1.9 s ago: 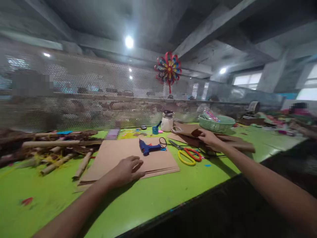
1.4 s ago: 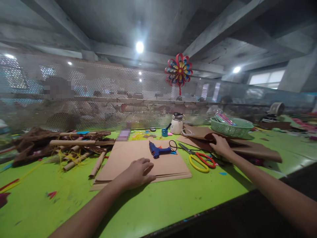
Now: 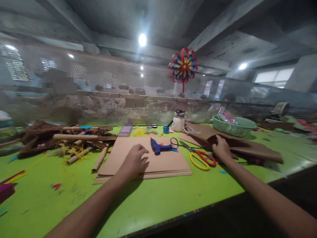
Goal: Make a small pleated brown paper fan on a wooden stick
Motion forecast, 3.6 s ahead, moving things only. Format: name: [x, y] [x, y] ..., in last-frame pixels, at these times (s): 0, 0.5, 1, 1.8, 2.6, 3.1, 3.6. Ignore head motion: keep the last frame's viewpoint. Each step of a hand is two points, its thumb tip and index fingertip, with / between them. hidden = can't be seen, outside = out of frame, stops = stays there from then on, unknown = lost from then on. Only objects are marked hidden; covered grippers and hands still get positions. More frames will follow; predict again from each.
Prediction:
large dark brown paper sheet: [229, 142] [230, 140] [225, 139] [225, 138] stops
left hand: [149, 158]/[149, 154] [149, 155]/[150, 156] [153, 158]/[149, 163] [151, 161]/[150, 165] [151, 160]/[149, 163] [150, 160]/[148, 163] [151, 162]/[150, 166]
right hand: [215, 143]/[216, 136] [216, 136]/[217, 127] [220, 138]/[219, 129] [220, 139]/[217, 139] [211, 144]/[207, 144] [213, 131]/[212, 132] [212, 131]/[211, 132]

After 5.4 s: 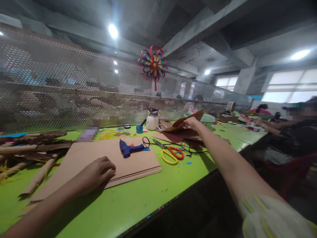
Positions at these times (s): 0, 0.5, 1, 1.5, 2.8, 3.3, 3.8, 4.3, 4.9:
large dark brown paper sheet: [187, 124] [193, 134] [195, 129] [192, 131] hidden [193, 135] [193, 133] stops
right hand: [183, 120]/[182, 122] [194, 147]/[193, 148] [192, 131]/[191, 132] [196, 127]/[196, 130] unknown

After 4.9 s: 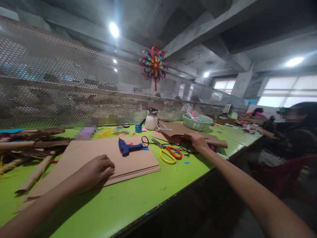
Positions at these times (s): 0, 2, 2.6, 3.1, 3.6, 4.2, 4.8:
large dark brown paper sheet: [191, 133] [184, 140] stops
small brown paper squares: hidden [104, 151] [103, 159] [101, 160] [97, 164] [105, 161] [99, 158]
small brown paper piece: hidden [116, 160] [132, 140] [131, 145] [105, 152] [110, 151] [115, 149]
left hand: [115, 168]/[114, 173] [106, 150]/[105, 152] [104, 156]/[104, 153] [102, 157]/[101, 155] [100, 152]/[107, 152] [103, 152]/[112, 151] [97, 150]/[109, 148]
right hand: [194, 138]/[189, 135] [115, 148]/[119, 152] [137, 136]/[138, 141] [131, 144]/[131, 141] [107, 167]/[102, 169] [119, 154]/[122, 158] [122, 150]/[128, 155]

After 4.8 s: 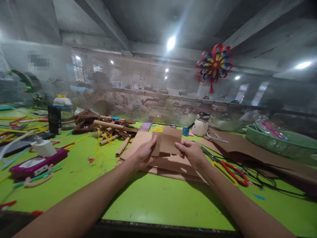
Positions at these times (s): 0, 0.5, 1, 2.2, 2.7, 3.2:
small brown paper squares: [158, 145] [164, 146] [165, 146] [164, 152] stops
left hand: [158, 138]/[165, 139] [164, 143]/[171, 143] [163, 143]/[169, 144] [167, 149]/[170, 149] stops
right hand: [177, 144]/[181, 151] [170, 148]/[174, 155] [171, 150]/[175, 156] [169, 151]/[174, 157] [190, 133]/[191, 131] unknown

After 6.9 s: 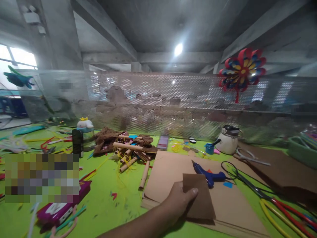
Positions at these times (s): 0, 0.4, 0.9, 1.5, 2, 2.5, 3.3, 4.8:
large dark brown paper sheet: [280, 169] [280, 169] outside outside outside outside outside outside
small brown paper squares: [198, 196] [199, 190] [208, 186] [204, 188] [204, 189] [204, 190] [205, 190] [205, 192]
left hand: [201, 190]/[199, 185] [203, 186]/[202, 180] [215, 186]/[212, 186] [210, 188]/[207, 185] [210, 189]/[208, 188] [213, 190]/[208, 186] [215, 190]/[208, 184] [214, 194]/[207, 182]

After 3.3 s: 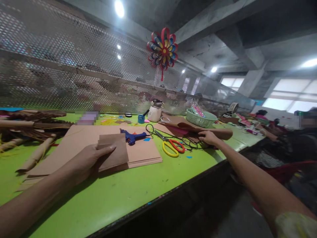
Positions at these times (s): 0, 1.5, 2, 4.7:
large dark brown paper sheet: [196, 128] [187, 135] [187, 135] [194, 131]
small brown paper piece: hidden [172, 133] [124, 140] hidden
left hand: [119, 147]/[121, 147] [118, 150]/[120, 145] [111, 151]/[117, 148] [114, 148]/[114, 145]
right hand: [200, 137]/[198, 134] [179, 133]/[178, 133] [131, 133]/[130, 134] [196, 139]/[192, 137]

